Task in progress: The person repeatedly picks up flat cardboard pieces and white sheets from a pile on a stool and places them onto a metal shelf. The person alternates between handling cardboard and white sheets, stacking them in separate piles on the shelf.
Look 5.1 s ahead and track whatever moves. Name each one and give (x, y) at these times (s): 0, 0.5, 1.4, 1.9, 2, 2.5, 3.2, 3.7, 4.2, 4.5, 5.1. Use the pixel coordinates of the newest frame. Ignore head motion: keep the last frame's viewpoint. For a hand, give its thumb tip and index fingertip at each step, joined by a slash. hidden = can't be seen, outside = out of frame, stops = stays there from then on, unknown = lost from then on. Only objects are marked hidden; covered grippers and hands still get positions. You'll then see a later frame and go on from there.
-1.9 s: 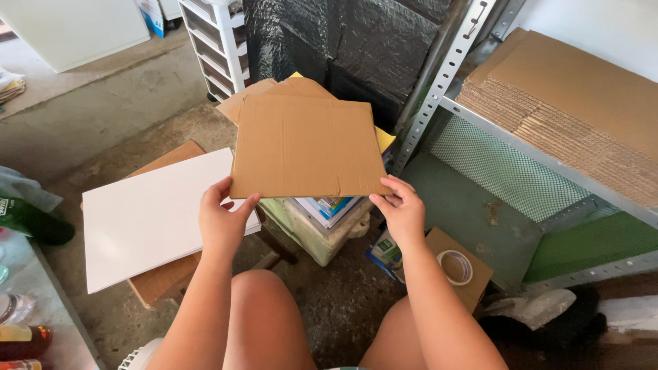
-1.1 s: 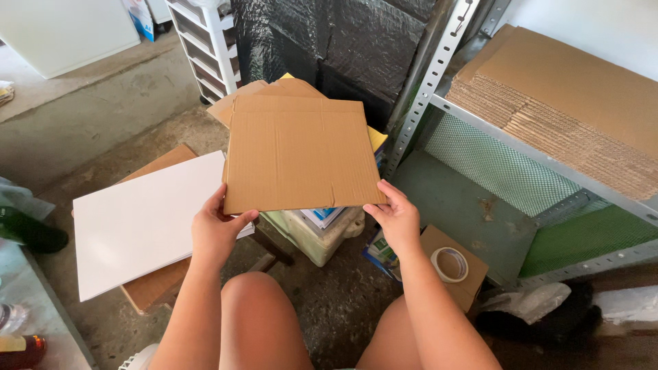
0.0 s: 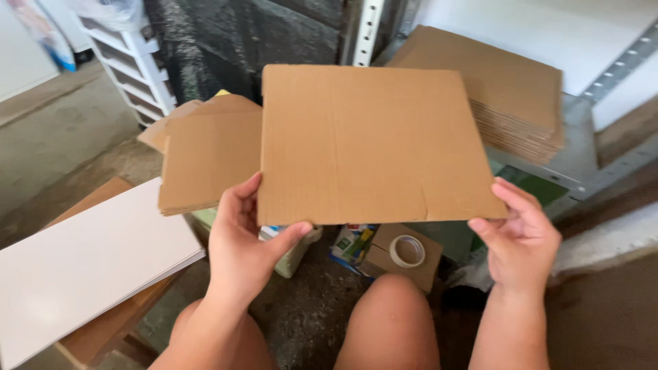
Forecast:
brown cardboard sheet: (372, 142) (505, 70) (481, 67) (481, 68) (481, 69) (477, 73) stops
brown cardboard sheet: (214, 159) (214, 159) (214, 159) (214, 159) (214, 159) (214, 159) (214, 159) (236, 156) (235, 158) (236, 165) (242, 182)
left hand: (305, 229)/(260, 179) (434, 106)/(405, 64) (428, 78)/(411, 54) (420, 82)/(411, 61) (418, 80)/(410, 61) (414, 79)/(408, 62) (189, 206)/(160, 194) (185, 211)/(151, 198) (186, 212)/(151, 198) (192, 225)/(150, 211) (199, 249)/(158, 225)
right hand: (472, 221)/(500, 188) (594, 148)/(630, 138) (532, 116)/(553, 109) (526, 124)/(547, 115) (528, 124)/(547, 115) (536, 120)/(563, 113) (319, 193)/(329, 170) (305, 195)/(315, 177) (304, 195)/(314, 180) (310, 202)/(322, 186) (317, 219)/(329, 189)

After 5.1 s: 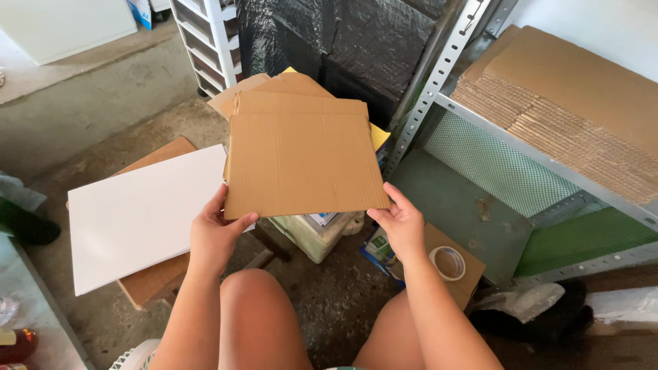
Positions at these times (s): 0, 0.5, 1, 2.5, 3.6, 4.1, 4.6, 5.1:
brown cardboard sheet: (303, 161) (303, 164) (393, 144) (600, 73) (599, 78) (581, 81) stops
brown cardboard sheet: hidden hidden (261, 139) (261, 139) (261, 139) (261, 139) (261, 139) (305, 137)
left hand: (256, 220)/(221, 189) (257, 219)/(223, 189) (308, 223)/(268, 167) (517, 74)/(500, 52) (518, 79)/(499, 60) (474, 79)/(466, 57) (232, 151)/(221, 140) (255, 186)/(226, 166)
right hand: (370, 212)/(387, 184) (372, 211)/(387, 187) (494, 240)/(524, 207) (651, 141)/outside (637, 147)/outside outside (413, 172)/(425, 153) (364, 188)/(380, 166)

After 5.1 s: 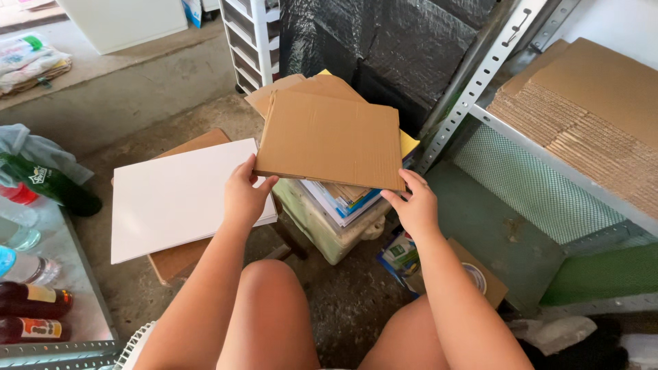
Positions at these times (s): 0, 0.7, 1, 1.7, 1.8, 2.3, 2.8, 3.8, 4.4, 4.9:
brown cardboard sheet: (331, 139) (333, 156) (335, 156) (334, 157) (336, 152) (573, 159) outside outside outside outside
left hand: (277, 180)/(252, 158) (279, 202)/(250, 180) (282, 206)/(251, 176) (276, 204)/(249, 175) (276, 204)/(247, 171) (439, 225)/(400, 159) (587, 123)/(564, 71) (561, 89)/(562, 74) (559, 92)/(562, 78) (545, 117)/(551, 79)
right hand: (383, 193)/(402, 172) (389, 212)/(409, 189) (392, 212)/(413, 188) (398, 213)/(416, 189) (405, 215)/(423, 189) outside outside outside outside outside

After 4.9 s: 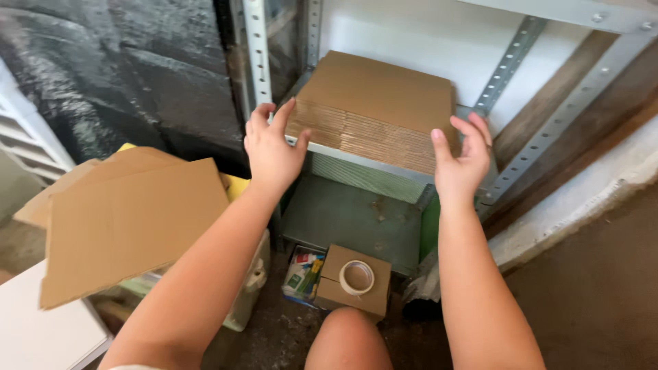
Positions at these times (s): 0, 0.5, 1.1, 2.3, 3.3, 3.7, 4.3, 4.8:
brown cardboard sheet: (132, 226) (132, 226) (137, 222) (151, 241) (201, 191) (356, 127) (393, 80) (383, 88)
left hand: (305, 133)/(291, 103) (93, 273)/(51, 263) (85, 299)/(25, 293) (88, 339)/(37, 320) (86, 335)/(11, 285) (256, 199)/(222, 155) (328, 93)/(311, 72) (325, 100)/(309, 76)
right hand: (434, 131)/(453, 118) (260, 213)/(265, 196) (212, 251)/(232, 224) (230, 276)/(244, 238) (311, 250)/(326, 211) (459, 205)/(484, 179) (448, 129)/(476, 115) (431, 132)/(451, 121)

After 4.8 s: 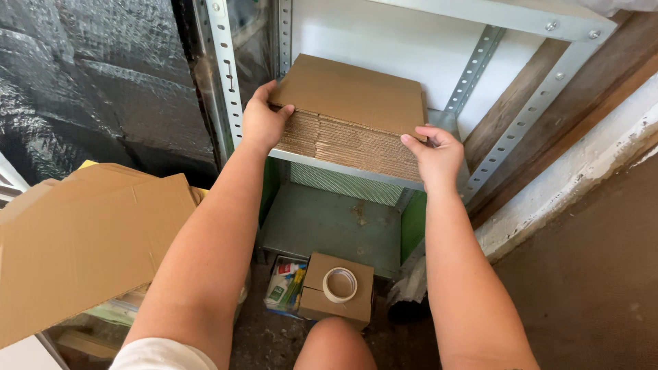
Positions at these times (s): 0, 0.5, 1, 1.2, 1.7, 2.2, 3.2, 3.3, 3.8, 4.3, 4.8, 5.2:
brown cardboard sheet: (84, 253) (84, 253) (84, 253) (84, 253) (84, 253) (84, 253) (88, 251) (87, 252) (95, 246) (80, 268) (280, 182) (365, 109)
left hand: (292, 109)/(274, 85) (292, 112)/(281, 97) (290, 115)/(281, 99) (290, 113)/(281, 97) (269, 144)/(260, 124) (7, 324)/outside outside outside (34, 336)/outside outside (192, 297)/(117, 245) (295, 162)/(246, 117)
right hand: (400, 138)/(419, 127) (400, 140)/(417, 129) (401, 144)/(416, 134) (402, 143)/(417, 134) (421, 143)/(433, 132) (225, 248)/(227, 224) (198, 262)/(201, 241) (189, 268)/(196, 241) (190, 268)/(200, 237) (203, 285)/(212, 247) (400, 257)/(419, 229) (456, 185)/(480, 167)

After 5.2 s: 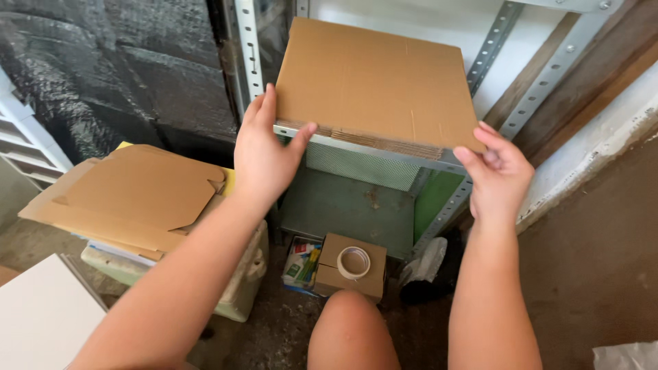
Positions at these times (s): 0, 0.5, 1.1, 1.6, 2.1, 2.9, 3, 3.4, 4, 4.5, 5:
brown cardboard sheet: (375, 82) (373, 62) (370, 74) (371, 76) (349, 83) (349, 83) (349, 83) hidden hidden hidden hidden
white sheet: (43, 319) (43, 319) (43, 319) (43, 319) (43, 319) (43, 319) (43, 319) (43, 319) outside outside outside
left hand: (312, 127)/(269, 87) (318, 80)/(300, 57) (316, 91)/(302, 73) (318, 94)/(301, 75) (314, 95)/(302, 72) outside outside outside outside outside outside
right hand: (459, 150)/(481, 132) (425, 102)/(441, 90) (417, 114)/(428, 103) (415, 118)/(428, 107) (418, 117)/(431, 106) (177, 222)/(176, 215) (132, 257)/(131, 248) (98, 330)/(99, 313) (97, 328)/(100, 317) (68, 317)/(78, 303) (91, 318)/(96, 302)

